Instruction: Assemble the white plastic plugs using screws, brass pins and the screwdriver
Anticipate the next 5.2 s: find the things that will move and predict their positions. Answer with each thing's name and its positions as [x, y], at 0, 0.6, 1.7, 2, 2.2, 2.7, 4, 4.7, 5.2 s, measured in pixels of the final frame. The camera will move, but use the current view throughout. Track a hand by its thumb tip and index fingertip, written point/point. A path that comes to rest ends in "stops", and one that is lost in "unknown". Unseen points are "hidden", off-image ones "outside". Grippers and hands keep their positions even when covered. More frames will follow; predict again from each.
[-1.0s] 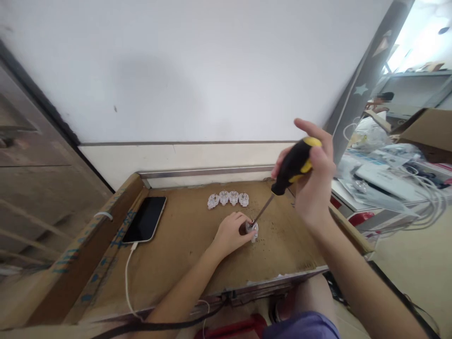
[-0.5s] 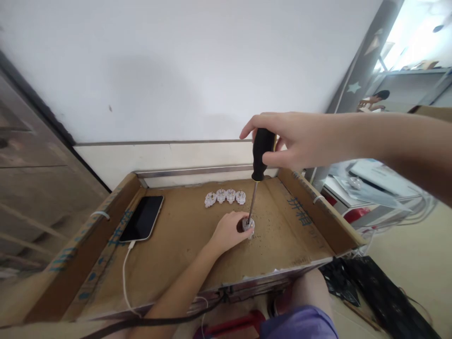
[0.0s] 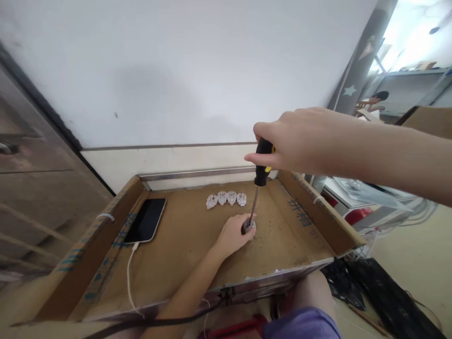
black and yellow screwdriver: [261, 175] [260, 176] [258, 174] [259, 179] [256, 180] [266, 179] hidden [257, 184] [254, 174]
right hand: [252, 162]/[260, 146] [254, 162]/[251, 149] [248, 162]/[253, 144] [251, 171]/[253, 155] [259, 179]/[249, 158] [256, 166]/[265, 147] unknown

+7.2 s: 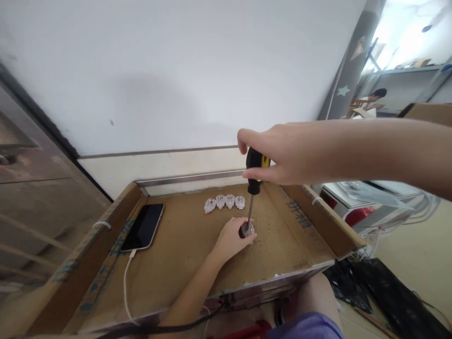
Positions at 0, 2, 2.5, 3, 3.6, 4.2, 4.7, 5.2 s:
black and yellow screwdriver: [254, 184] [335, 230] [294, 247] [279, 226] [278, 228] [287, 241] stops
white plastic plug: [249, 232] [246, 227] [259, 212] [278, 202] stops
white plastic plug: [220, 202] [220, 202] [220, 202] [220, 202] [220, 202] [235, 203] [247, 199] [247, 199]
white plastic plug: [240, 202] [240, 202] [240, 202] [240, 202] [240, 202] [257, 201] [268, 201] [268, 201]
left hand: [254, 235]/[253, 223] [252, 234]/[247, 218] [264, 217]/[263, 209] [201, 213]/[202, 209] [209, 209]/[211, 202] [258, 204]/[253, 191] [165, 211]/[149, 199] [161, 215]/[141, 205]
right hand: [246, 177]/[245, 152] [334, 264]/[347, 263] [298, 266]/[293, 253] [281, 237]/[280, 231] [279, 237]/[281, 226] [284, 255]/[290, 239] [286, 258]/[292, 243] [285, 259]/[291, 245]

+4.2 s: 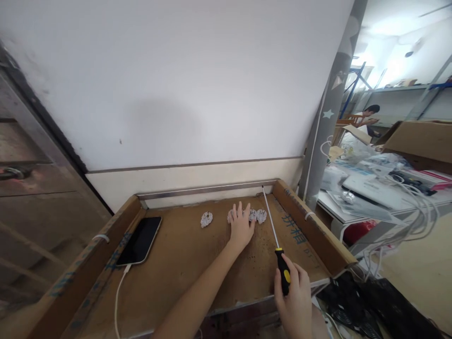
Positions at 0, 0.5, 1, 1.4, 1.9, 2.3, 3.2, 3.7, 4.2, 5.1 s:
black and yellow screwdriver: [280, 257] [282, 258] [281, 260] [281, 260] [281, 260] [279, 262] [307, 226] [268, 215] [253, 200] [241, 206]
white plastic plug: [206, 219] [206, 219] [206, 219] [206, 219] [206, 219] [208, 218] [240, 247] stops
white plastic plug: [231, 217] [243, 213] stops
white plastic plug: [253, 216] [264, 215] stops
left hand: [254, 218]/[249, 205] [164, 224]/[149, 212] [159, 229]/[141, 218] [144, 253]/[140, 248] [146, 252]/[139, 248] [208, 218]/[210, 210] [247, 251]/[242, 242] stops
right hand: [277, 272]/[284, 256] [279, 275]/[286, 259] [279, 277]/[285, 262] [278, 276]/[285, 262] [278, 276]/[285, 262] [278, 280]/[284, 266] [327, 191]/[336, 200] [281, 182]/[285, 191] [251, 168]/[259, 174] [227, 187]/[235, 191]

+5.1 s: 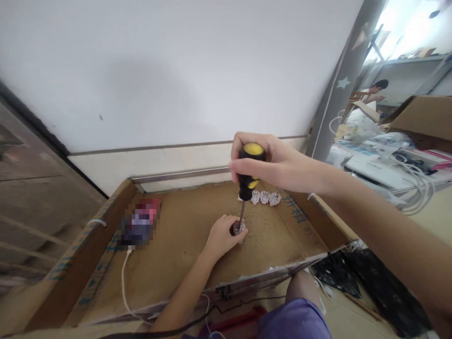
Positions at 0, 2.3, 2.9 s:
black and yellow screwdriver: [246, 186] [254, 182] [250, 177]
right hand: [230, 165]/[239, 170] [247, 165]/[244, 149] [250, 173]/[239, 162]

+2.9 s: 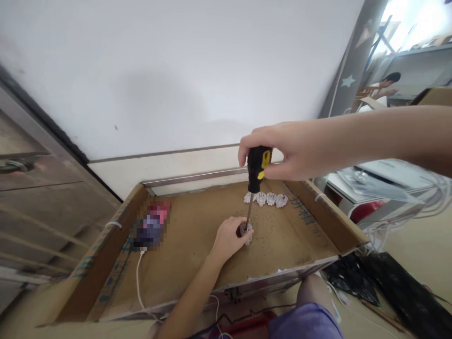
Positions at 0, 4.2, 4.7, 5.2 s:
black and yellow screwdriver: [255, 180] [257, 188] [261, 195] [251, 182]
white plastic plug: [247, 233] [237, 230] [237, 230] [245, 232]
right hand: [256, 175]/[244, 166] [269, 188]/[247, 174] [261, 185]/[244, 162] [237, 158]/[248, 162]

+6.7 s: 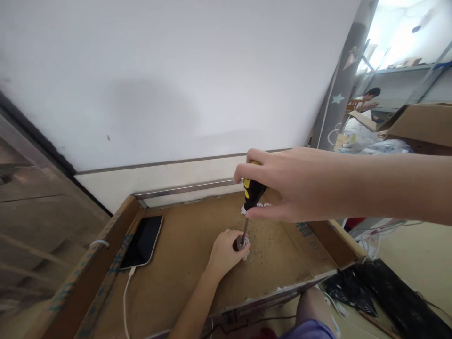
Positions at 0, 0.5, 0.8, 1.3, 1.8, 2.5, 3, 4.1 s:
black and yellow screwdriver: [251, 200] [255, 202] [255, 205] [258, 206] [257, 204] [260, 204] [261, 207] [270, 202]
left hand: [246, 244]/[246, 239] [246, 245]/[246, 238] [246, 244]/[245, 238] [246, 244]/[245, 238] [246, 244]/[245, 238] [246, 244]/[245, 237] [247, 244]/[246, 237] [243, 238]/[241, 230]
right hand: [252, 201]/[242, 182] [258, 199]/[243, 185] [260, 197]/[242, 182] [262, 199]/[240, 192] [266, 198]/[242, 191] [268, 202]/[250, 187] [285, 200]/[255, 193] [287, 196]/[277, 188]

